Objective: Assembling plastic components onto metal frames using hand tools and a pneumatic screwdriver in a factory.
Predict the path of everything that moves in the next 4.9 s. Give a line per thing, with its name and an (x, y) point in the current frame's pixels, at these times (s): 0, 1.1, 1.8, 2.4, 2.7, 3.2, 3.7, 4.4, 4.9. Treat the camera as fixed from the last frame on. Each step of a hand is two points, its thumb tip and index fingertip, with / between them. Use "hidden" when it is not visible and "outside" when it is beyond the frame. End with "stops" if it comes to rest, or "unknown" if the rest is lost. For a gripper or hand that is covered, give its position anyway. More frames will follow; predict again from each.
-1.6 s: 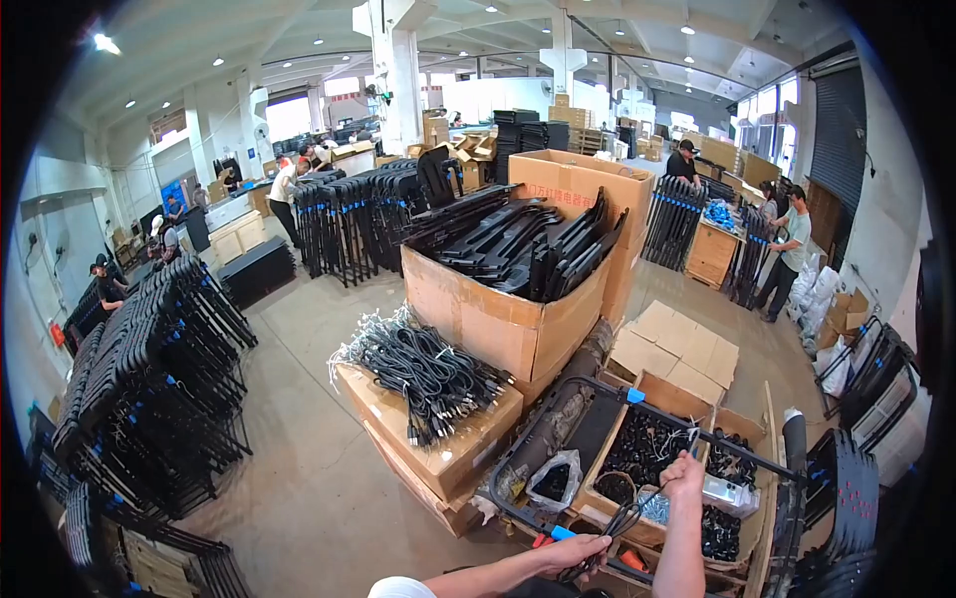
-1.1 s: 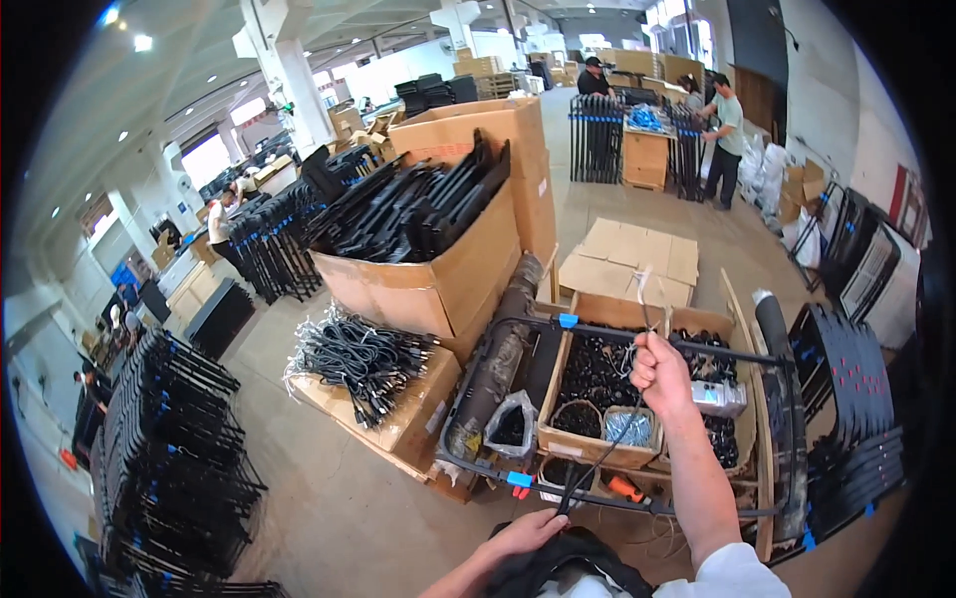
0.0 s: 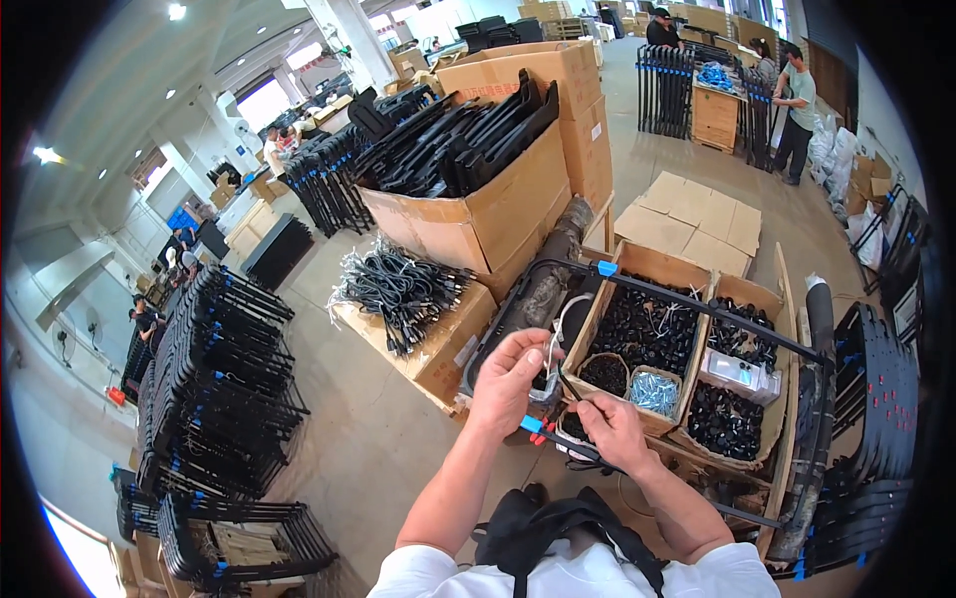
black power cord with white wire ends: (575, 398) (567, 404) (559, 420) (536, 432) (518, 427) (486, 434) (495, 445) (499, 451) (495, 455)
left hand: (540, 353)/(545, 337) (537, 382)/(535, 370) (525, 395)/(543, 393) (517, 406)/(529, 401) (505, 407)/(514, 402) (472, 412)/(480, 408) (479, 412)/(489, 417) (496, 430)/(502, 433) (498, 422)/(505, 427)
right hand: (581, 408)/(575, 411) (574, 414)/(573, 404) (561, 426)/(561, 413) (544, 418)/(540, 408) (519, 421)/(511, 432) (512, 388)/(481, 413) (490, 456)/(493, 465) (494, 454)/(495, 467) (479, 465)/(487, 457)

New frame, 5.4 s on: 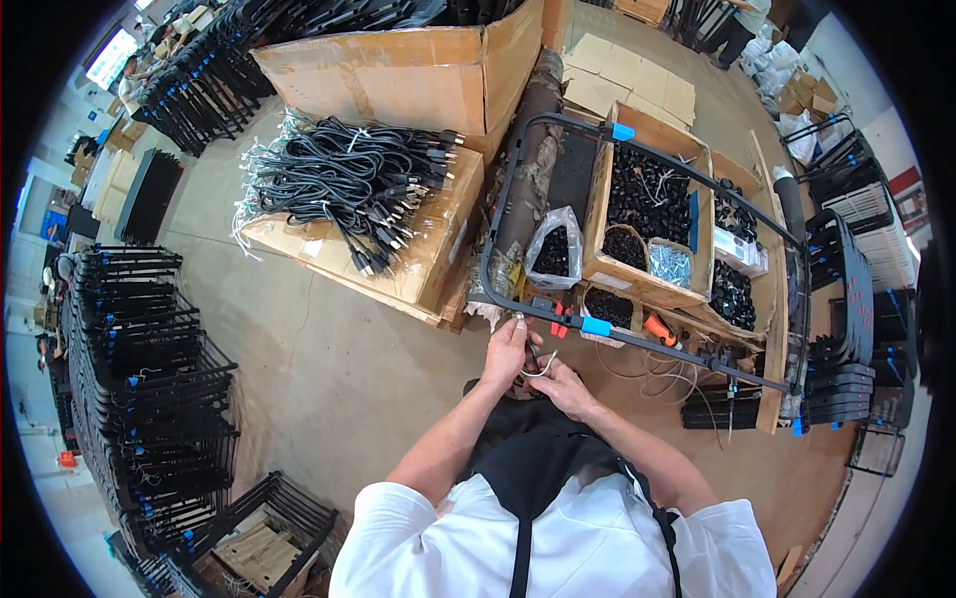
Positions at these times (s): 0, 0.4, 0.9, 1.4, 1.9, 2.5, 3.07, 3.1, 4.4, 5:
black power cord with white wire ends: (532, 359) (521, 357) (518, 356) (517, 350) (512, 346) (503, 339) (507, 322) (507, 320) (520, 285) (521, 284)
left hand: (523, 323)/(533, 322) (521, 322)/(528, 327) (513, 322)/(516, 327) (522, 374)/(524, 367) (505, 372)/(513, 377) (494, 371)/(504, 370) (501, 354)/(502, 349) (503, 349)/(505, 346) (511, 324)/(516, 329) (512, 325)/(518, 331)
right hand: (530, 380)/(529, 373) (527, 371)/(522, 369) (520, 359)/(515, 362) (518, 344)/(516, 347) (531, 309)/(538, 310) (519, 282)/(510, 296) (540, 232)/(531, 243) (544, 224)/(534, 235) (529, 242)/(530, 252) (552, 269)/(557, 271)

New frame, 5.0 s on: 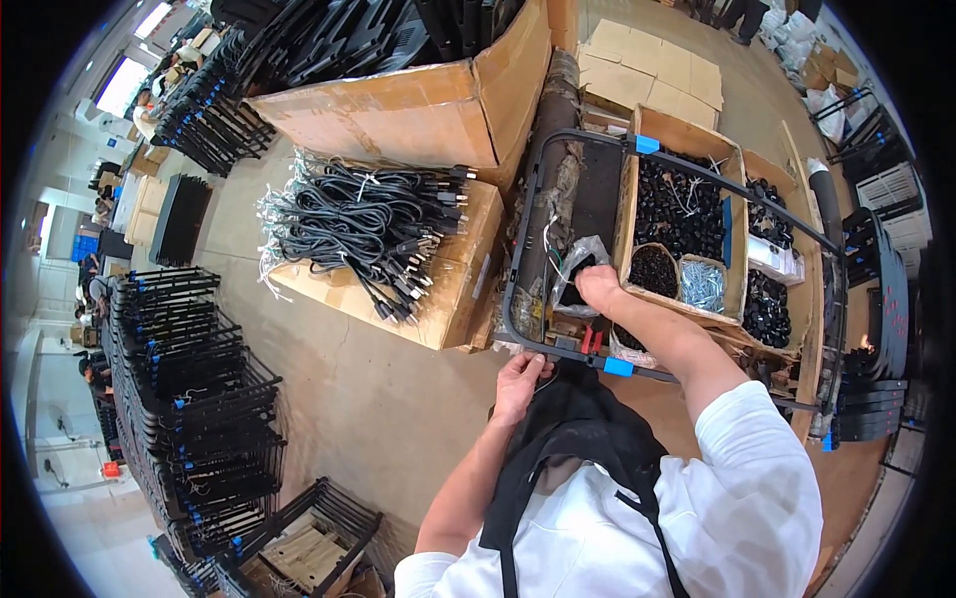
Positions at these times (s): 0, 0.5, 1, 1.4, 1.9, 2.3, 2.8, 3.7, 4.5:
black power cord with white wire ends: (548, 314) (548, 313) (548, 309) (545, 320) (538, 358) (534, 353) (522, 368) (529, 359) (541, 352)
right hand: (582, 289)/(587, 290) (587, 270)/(588, 266) (625, 306)/(625, 297) (580, 381)/(575, 381) (549, 351)/(542, 350) (554, 364)/(553, 355) (533, 363)/(529, 355) (539, 362)/(532, 355) (570, 379)/(592, 363)

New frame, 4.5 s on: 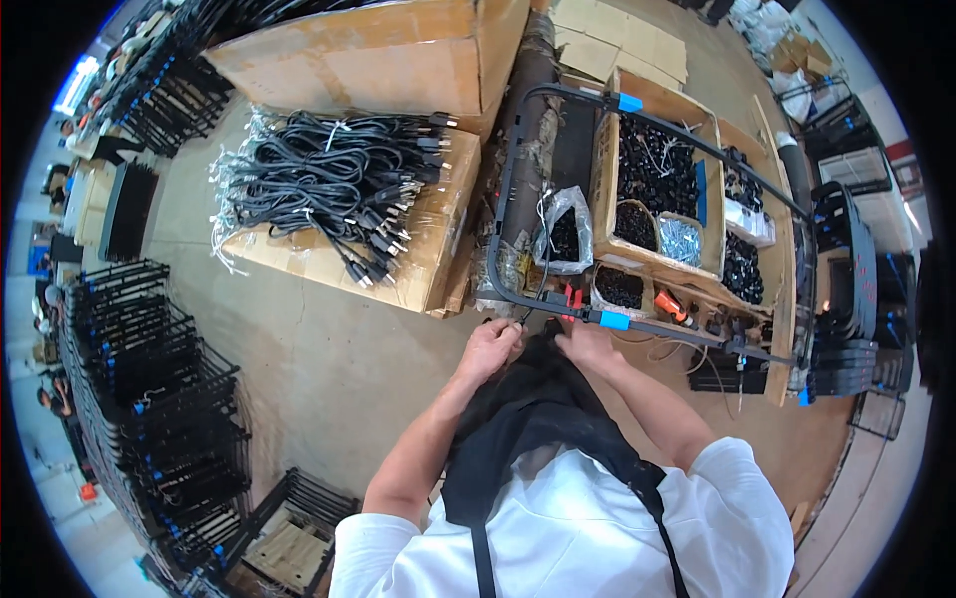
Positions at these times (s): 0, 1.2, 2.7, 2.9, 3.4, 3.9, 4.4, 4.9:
black power cord with white wire ends: (527, 311) (527, 317) (541, 282) (533, 290) (523, 320) (531, 314) (549, 306) (536, 304)
red-handled pliers: (572, 302) (552, 351) (542, 366) (543, 358) (547, 364) (578, 363) (586, 311) (575, 301)
left hand: (516, 328)/(522, 331) (522, 320)/(531, 327) (553, 272)/(535, 270) (553, 265)/(535, 266) (553, 265)/(537, 267) (556, 264)/(539, 266) (566, 276)/(550, 275) outside
right hand: (556, 340)/(575, 323) (547, 374)/(554, 339) (522, 371)/(543, 334) (519, 364)/(538, 328) (519, 377)/(536, 329) (551, 377)/(557, 372) (566, 306)/(561, 312) (598, 362)/(596, 360)

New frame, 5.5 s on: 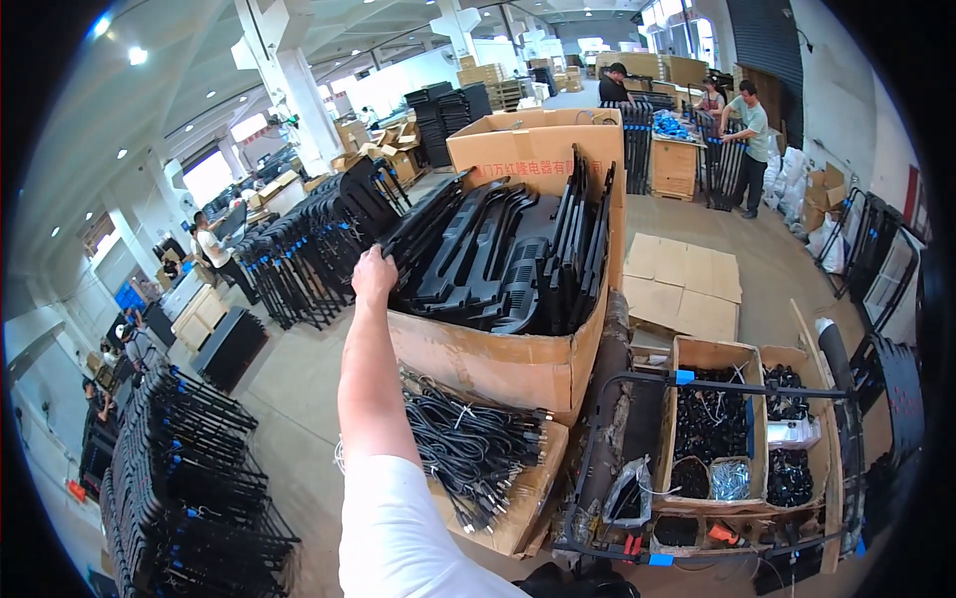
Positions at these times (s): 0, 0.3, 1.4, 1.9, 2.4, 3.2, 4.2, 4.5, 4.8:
black vented plastic panel: (424, 214) (424, 197) (622, 457) (612, 461) (614, 446) stops
orange pneumatic screwdriver: (726, 535) (726, 535) (726, 535) (726, 535) (726, 535) (726, 535) (732, 568) (747, 593) (781, 555)
small black screws: hidden hidden hidden hidden hidden hidden (664, 546) (670, 537) (679, 528)
left hand: (391, 256)/(378, 245) (376, 229)/(373, 227) (566, 534)/(572, 519) (574, 531)/(577, 521) (681, 531)/(688, 527) (649, 547)/(652, 543) (677, 539)/(675, 546) (684, 528)/(684, 535) (690, 512)/(695, 519)
right hand: (679, 592)/(671, 594) outside (634, 457)/(640, 441) (611, 460)/(616, 448) (770, 546)/(766, 539) (701, 543)/(695, 542) (723, 564)/(726, 559) (731, 591)/(741, 585) (755, 559)/(774, 536)

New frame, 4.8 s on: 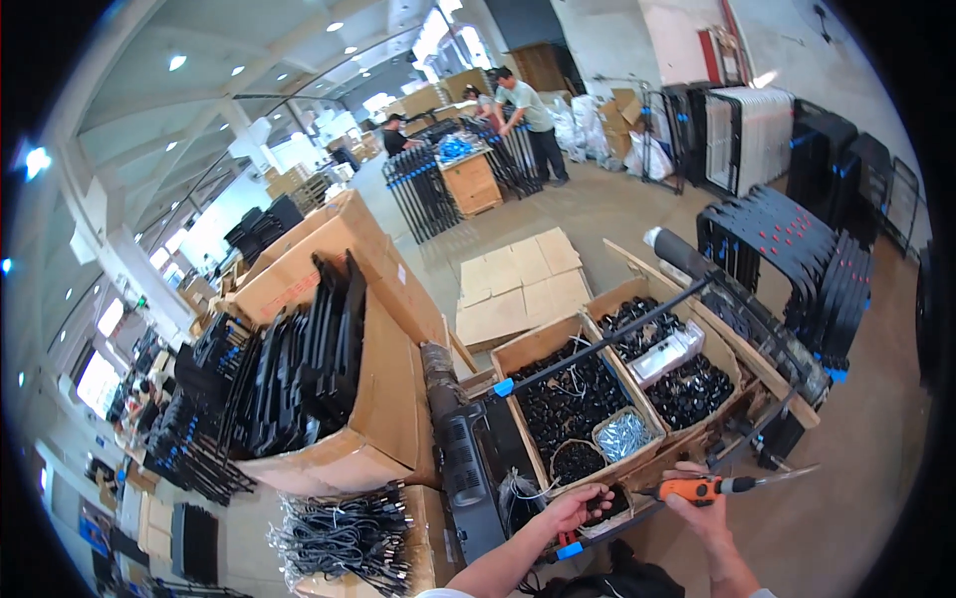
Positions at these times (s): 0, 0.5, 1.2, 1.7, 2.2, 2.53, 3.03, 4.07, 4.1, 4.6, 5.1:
black vented plastic panel: (472, 475) (472, 475) (472, 475) (472, 475) (472, 475) (476, 494) (482, 493) (472, 490) (471, 490) (469, 495) (454, 500)
orange pneumatic screwdriver: (692, 489) (618, 484) (603, 481) (596, 480) (505, 482) (442, 472) (432, 469) (436, 470) (436, 471) (435, 478) (436, 480)
small black screws: (595, 505) (567, 509) (556, 519) (557, 518) (526, 527) hidden hidden hidden hidden hidden hidden
left hand: (595, 488)/(606, 489) (560, 493)/(571, 491) (538, 506)/(551, 506) (541, 500)/(553, 503) (510, 513)/(521, 504) (465, 537)/(471, 526) (465, 510)/(465, 508) (470, 510)/(464, 505) (470, 510)/(464, 506) (472, 509)/(465, 505) (486, 536)/(497, 530)
right hand: (669, 503)/(682, 469) (601, 498)/(600, 464) (590, 498)/(584, 469) (586, 496)/(577, 466) (503, 490)/(498, 460) (447, 483)/(439, 460) (439, 481)/(434, 460) (444, 487)/(438, 464) (444, 487)/(438, 465) (449, 497)/(438, 482) (448, 496)/(437, 482)

